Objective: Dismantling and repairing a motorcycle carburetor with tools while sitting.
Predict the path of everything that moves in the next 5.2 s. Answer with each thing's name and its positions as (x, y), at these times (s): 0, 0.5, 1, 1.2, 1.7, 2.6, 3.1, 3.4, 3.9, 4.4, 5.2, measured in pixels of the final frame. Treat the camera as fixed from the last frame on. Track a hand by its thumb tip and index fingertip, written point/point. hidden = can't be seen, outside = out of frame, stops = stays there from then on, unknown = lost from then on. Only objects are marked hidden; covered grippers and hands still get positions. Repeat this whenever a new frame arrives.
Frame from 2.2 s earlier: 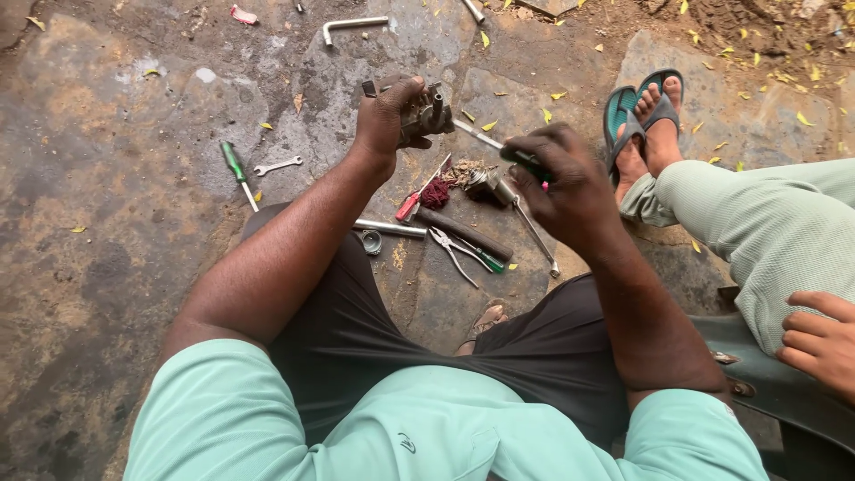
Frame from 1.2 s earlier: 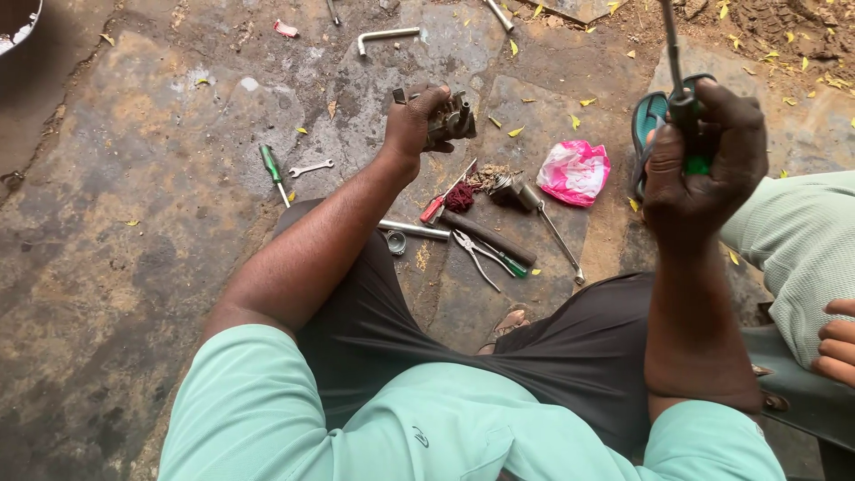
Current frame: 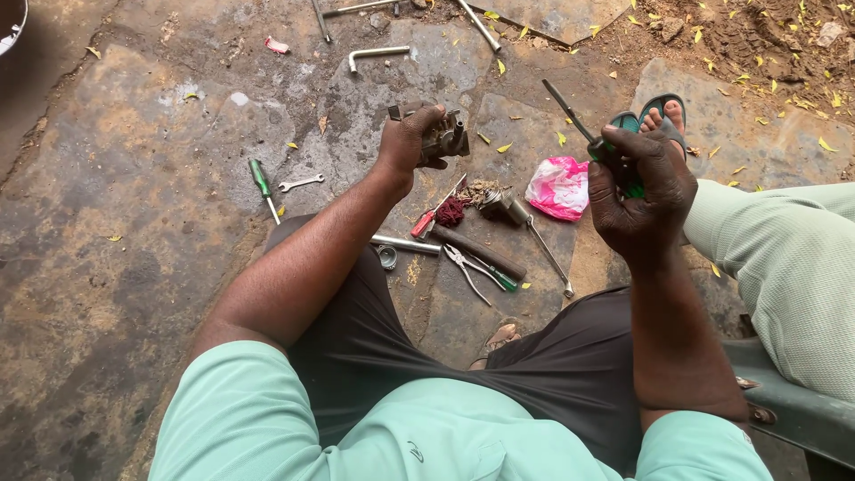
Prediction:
metal carburetor body: (442, 138) (442, 138) (440, 136) (442, 134) (442, 136) (442, 137) (460, 149) stops
large green-handled flat screwdriver: (600, 148) (590, 153) (546, 156) (510, 187) (504, 188) (485, 199) (359, 251) (360, 260) (367, 255) (394, 233) (389, 231)
left hand: (440, 109)/(442, 117) (441, 109)/(442, 115) (436, 113)/(439, 116) (435, 113)/(436, 114) (438, 115)/(438, 115) (440, 122)/(439, 121) (458, 153)/(453, 148) (455, 163)/(449, 155) stops
right hand: (596, 162)/(611, 135) (590, 165)/(611, 133) (552, 173)/(548, 143) (517, 198)/(509, 173) (508, 203)/(503, 176) (494, 215)/(488, 187) (385, 260)/(357, 246) (381, 266)/(367, 246) (376, 260)/(366, 244) (398, 252)/(396, 239) (391, 249)/(383, 227)

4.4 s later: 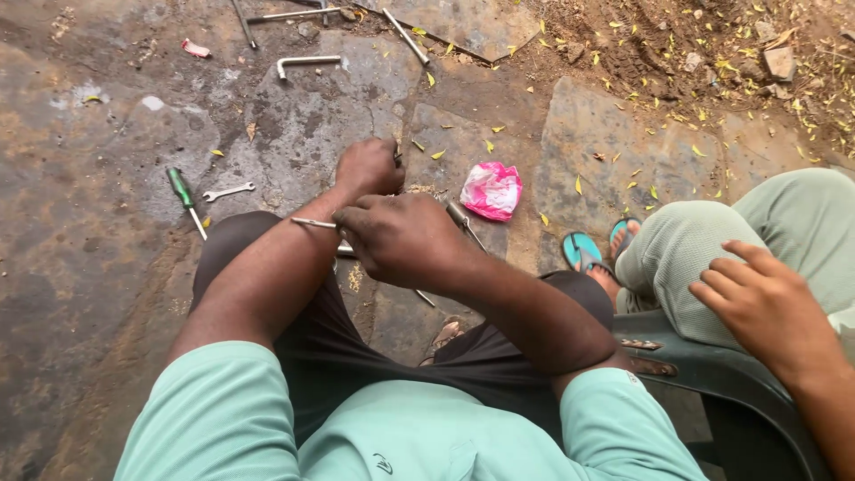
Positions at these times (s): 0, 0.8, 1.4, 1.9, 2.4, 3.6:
large green-handled flat screwdriver: (342, 227) (337, 225) (419, 216) (460, 172) (480, 187) hidden
left hand: (396, 166)/(388, 157) (395, 162)/(387, 156) (390, 140)/(384, 134) unknown
right hand: (347, 246)/(344, 234) (341, 243)/(330, 222) (432, 231)/(424, 210) (458, 182)/(472, 177) (475, 188)/(470, 181) (447, 188)/(453, 200)

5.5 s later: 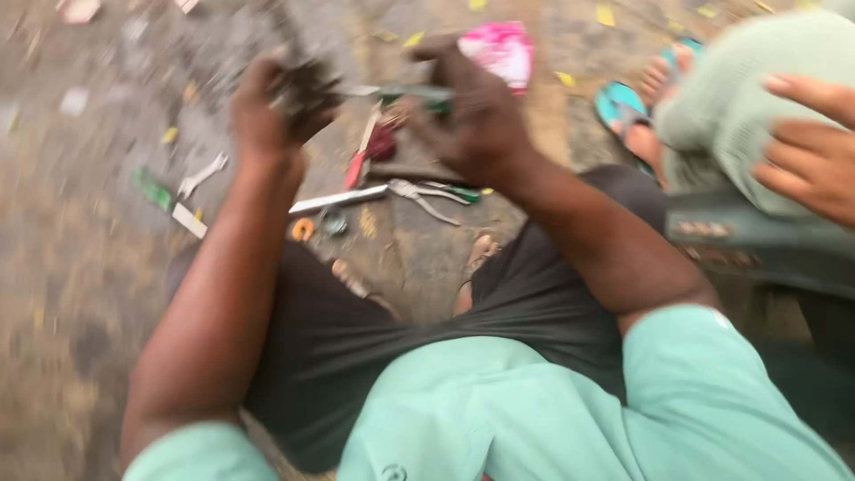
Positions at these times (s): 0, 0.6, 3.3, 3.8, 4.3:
metal carburetor body: (305, 88) (302, 45) hidden hidden hidden
large green-handled flat screwdriver: (395, 94) hidden (495, 67) (457, 66) (416, 64)
left hand: (268, 47)/(302, 52) (276, 13)/(308, 10) unknown
right hand: (410, 93)/(421, 49) (414, 60)/(427, 16) (465, 61)/(473, 61) unknown

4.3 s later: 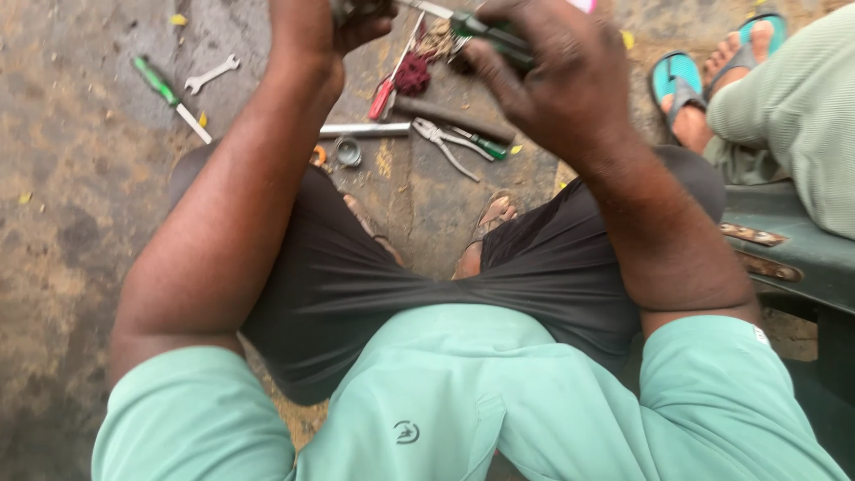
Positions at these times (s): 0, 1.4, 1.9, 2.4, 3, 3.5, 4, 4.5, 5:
metal carburetor body: hidden outside outside (382, 3) outside (390, 15) (399, 11) (397, 16) (401, 24)
large green-handled flat screwdriver: (470, 25) (570, 1) (485, 54) (432, 47) (425, 58) (430, 59) (446, 52) (432, 56) (430, 59)
right hand: (479, 44)/(495, 27) (543, 40)/(599, 12) (468, 56)/(487, 38) (442, 45)/(444, 30) (420, 62)/(424, 28) (437, 59)/(435, 32) (427, 58)/(436, 13) (427, 60)/(431, 36) (418, 60)/(428, 39)

